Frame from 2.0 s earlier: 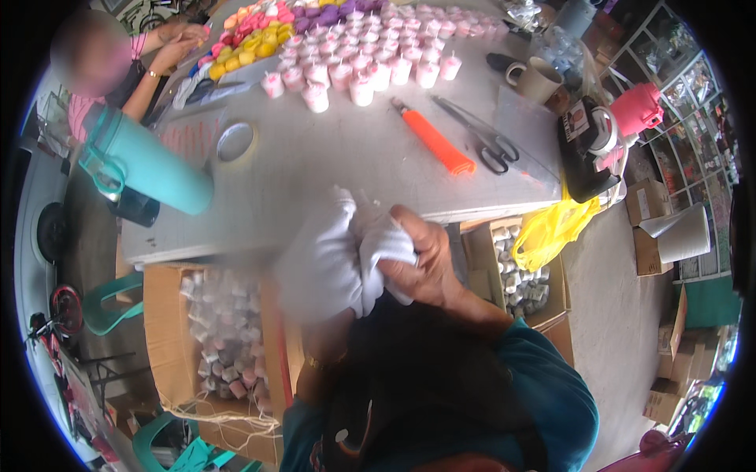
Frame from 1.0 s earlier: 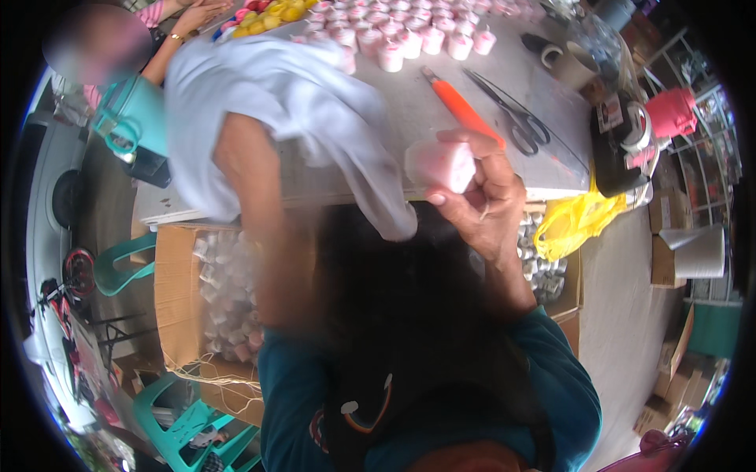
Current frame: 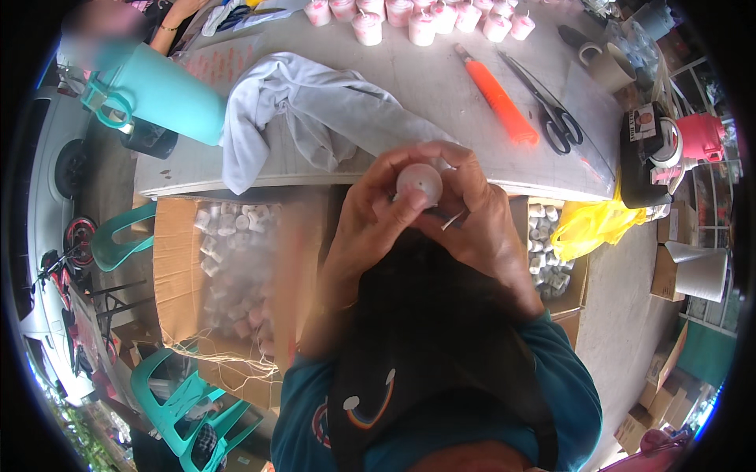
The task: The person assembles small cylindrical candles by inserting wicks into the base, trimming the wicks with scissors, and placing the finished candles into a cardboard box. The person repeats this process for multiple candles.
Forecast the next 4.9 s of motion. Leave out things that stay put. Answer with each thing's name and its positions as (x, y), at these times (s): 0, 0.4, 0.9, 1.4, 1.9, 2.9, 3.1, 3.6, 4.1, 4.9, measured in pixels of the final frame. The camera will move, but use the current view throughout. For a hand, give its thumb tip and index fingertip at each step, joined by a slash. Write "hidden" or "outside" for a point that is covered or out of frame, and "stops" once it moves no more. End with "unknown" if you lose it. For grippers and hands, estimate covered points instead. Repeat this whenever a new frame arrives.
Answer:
small pink and white candle: (418, 185) (381, 212) (383, 220) (379, 198) (387, 181) (433, 206) (426, 206) (447, 206) (575, 263) (623, 269)
orange utility knife: (499, 98) (499, 98) (499, 98) (499, 98) (499, 98) (499, 98) (499, 98) (509, 82) (618, 304) (601, 284)
white wick string: (452, 219) (445, 215) (436, 222) (448, 221) (460, 212) (582, 85) (574, 90) (534, 62) hidden hidden
thin metal needle: hidden hidden (443, 204) (444, 201) (424, 197) hidden hidden hidden hidden hidden
left hand: (422, 189)/(421, 148) (414, 204)/(408, 192) (426, 212)/(419, 202) (342, 171)/(388, 165) (336, 160)/(402, 147) (414, 193)/(421, 178) (415, 192)/(424, 175) (426, 183)/(450, 174) (580, 251)/(584, 249) (636, 251)/(624, 258)
right hand: (412, 214)/(426, 148) (448, 203)/(438, 183) (436, 213)/(434, 194) (447, 209)/(450, 198) (433, 205)/(441, 194) (562, 107)/(564, 99) (551, 107)/(553, 102) (504, 100)/(511, 76) (634, 288)/(615, 270) (600, 292)/(616, 271)

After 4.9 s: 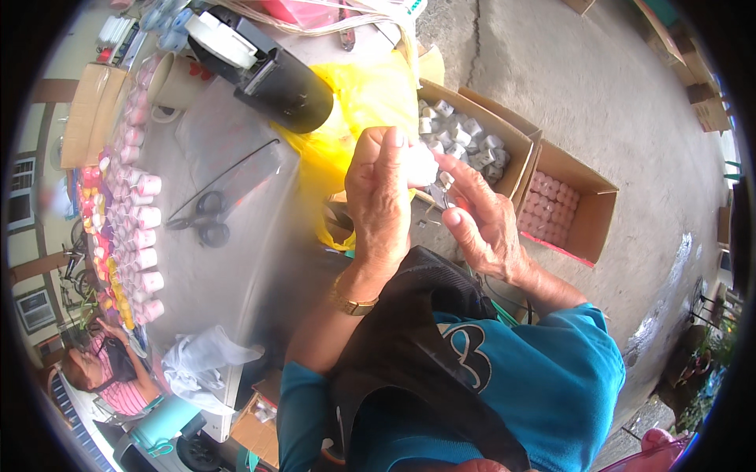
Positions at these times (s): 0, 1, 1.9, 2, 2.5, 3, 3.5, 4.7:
small pink and white candle: (418, 165) (472, 161) (452, 157) (453, 161) (449, 161) (452, 140) (454, 152) (453, 160)
orange utility knife: (439, 197) (472, 187) (465, 182) (463, 180) (483, 152) (471, 175) (468, 177) (465, 168)
left hand: (392, 133)/(409, 146) (454, 133)/(458, 149) (423, 110)/(442, 134) (427, 118)/(445, 141) (431, 121)/(445, 135) (430, 117)/(442, 121) (429, 133)/(443, 130) (431, 129)/(444, 139)
right hand: (441, 214)/(441, 152) (473, 198)/(474, 153) (466, 195)/(471, 142) (466, 190)/(468, 141) (489, 156)/(481, 126) (476, 185)/(471, 143) (471, 184)/(466, 141) (471, 176)/(462, 133)

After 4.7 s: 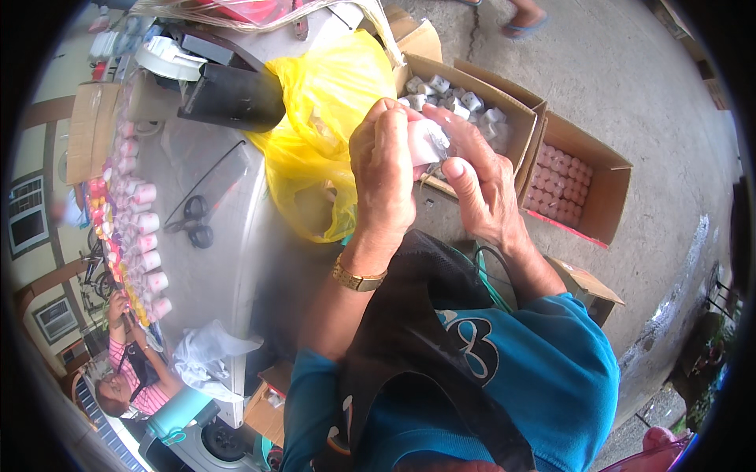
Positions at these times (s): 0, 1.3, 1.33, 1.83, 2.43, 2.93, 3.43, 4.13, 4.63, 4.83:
small pink and white candle: (425, 142) (418, 138) (418, 138) (428, 137) (429, 138) (449, 162) (379, 170) (289, 265) (261, 329) (257, 364)
orange utility knife: (441, 149) (443, 158) (442, 158) (453, 154) (465, 147) hidden hidden (378, 201) (194, 294) (180, 272)
white wick string: hidden hidden hidden hidden hidden hidden hidden (368, 259) (221, 284) (205, 320)
left hand: (396, 110)/(415, 119) (413, 122)/(408, 106) (415, 122)/(413, 110) (395, 102)/(405, 123) (390, 102)/(410, 123) (410, 118)/(427, 137) (335, 132)/(368, 138) (258, 234)/(282, 238) (231, 306)/(253, 307) (228, 347)/(247, 344)
right hand: (444, 159)/(435, 110) (450, 171)/(439, 124) (451, 168)/(439, 121) (458, 166)/(442, 118) (473, 147)/(442, 111) (461, 139)/(438, 101) (464, 114)/(474, 109) (345, 115)/(348, 178) (156, 290)/(196, 276) (176, 290)/(178, 264)

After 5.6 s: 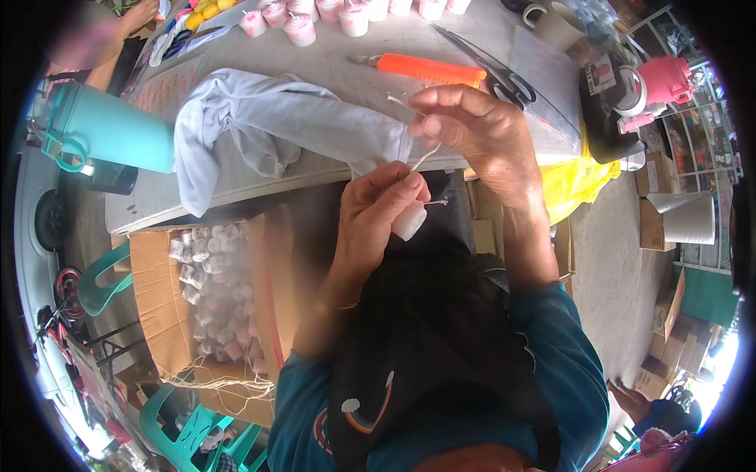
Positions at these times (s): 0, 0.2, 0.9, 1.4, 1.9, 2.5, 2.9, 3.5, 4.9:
small pink and white candle: (409, 221) (409, 221) (413, 212) (390, 219) (379, 224) (392, 222) hidden hidden hidden
white wick string: (430, 149) (434, 146) (426, 138) (387, 147) (387, 238) (408, 210) hidden hidden hidden
thin metal needle: (436, 203) (429, 203) (423, 184) (419, 171) (419, 187) (419, 179) hidden hidden hidden
left hand: (414, 174)/(423, 197) (413, 176)/(422, 180) (422, 167)/(431, 177) (379, 174)/(402, 185) (391, 181)/(406, 181) (401, 185)/(413, 171) (421, 199)/(426, 183) (423, 189)/(420, 179) (409, 183)/(411, 171)
right hand: (425, 119)/(415, 102) (430, 121)/(423, 112) (428, 146)/(417, 128) (426, 183)/(420, 156) (438, 185)/(440, 177) (430, 181)/(435, 171) (430, 187)/(445, 179) (432, 165)/(437, 168) (425, 178)/(424, 165)

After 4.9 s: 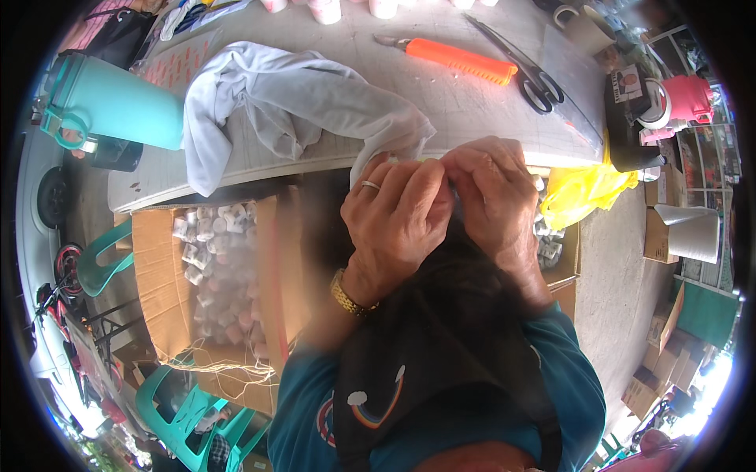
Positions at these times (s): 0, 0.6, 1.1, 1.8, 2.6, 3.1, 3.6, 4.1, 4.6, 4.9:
small pink and white candle: hidden (401, 202) (406, 209) (414, 220) hidden hidden hidden hidden hidden (429, 251)
white wick string: hidden (441, 177) (473, 181) (466, 195) (453, 184) (462, 181) (490, 192) (469, 189) stops
thin metal needle: hidden hidden hidden (457, 193) hidden hidden hidden (455, 197) (456, 212) (456, 222)
left hand: (435, 175)/(439, 162) (437, 182)/(438, 174) (445, 204)/(463, 180) (447, 199)/(453, 177) (441, 189)/(440, 180) (446, 200)/(451, 189) (461, 217)/(465, 209) (448, 202)/(446, 191) (447, 202)/(448, 195) (453, 207)/(456, 203)
right hand: (451, 170)/(453, 157) (457, 178)/(463, 173) (476, 176)/(484, 170) (472, 190)/(479, 176) (469, 198)/(477, 187) (464, 184)/(472, 180) (487, 190)/(495, 185) (474, 201)/(479, 179) (467, 198)/(471, 179) (476, 179)/(481, 171)

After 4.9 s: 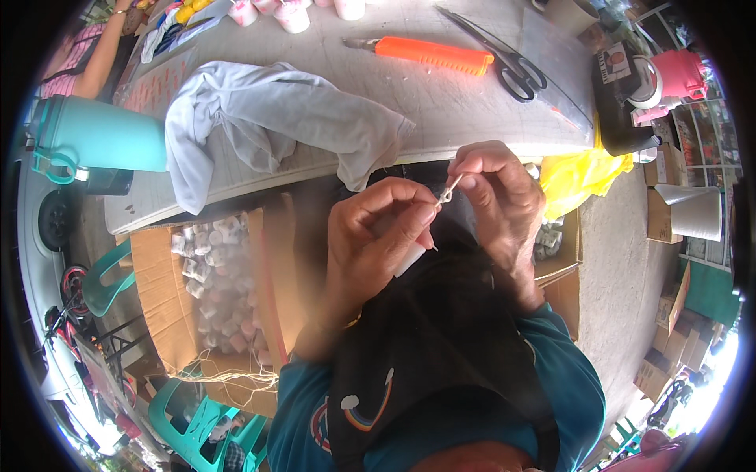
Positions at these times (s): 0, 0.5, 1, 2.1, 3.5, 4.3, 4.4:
white wick string: (450, 189) (444, 189) (443, 198) (421, 179) (422, 184) (432, 199) (431, 198)
thin metal needle: (435, 224) (426, 236) hidden (416, 229) (413, 237) hidden hidden
left hand: (430, 209)/(434, 204) (428, 206)/(435, 200) (440, 211)/(435, 199) (422, 198)/(420, 191) (418, 202)/(418, 188) (410, 205)/(411, 199) (407, 206)/(408, 199)
right hand: (455, 178)/(459, 169) (445, 209)/(443, 200) (445, 202)/(454, 186) (434, 203)/(429, 184) (427, 197)/(433, 185) (432, 215)/(433, 190) (430, 207)/(430, 193)

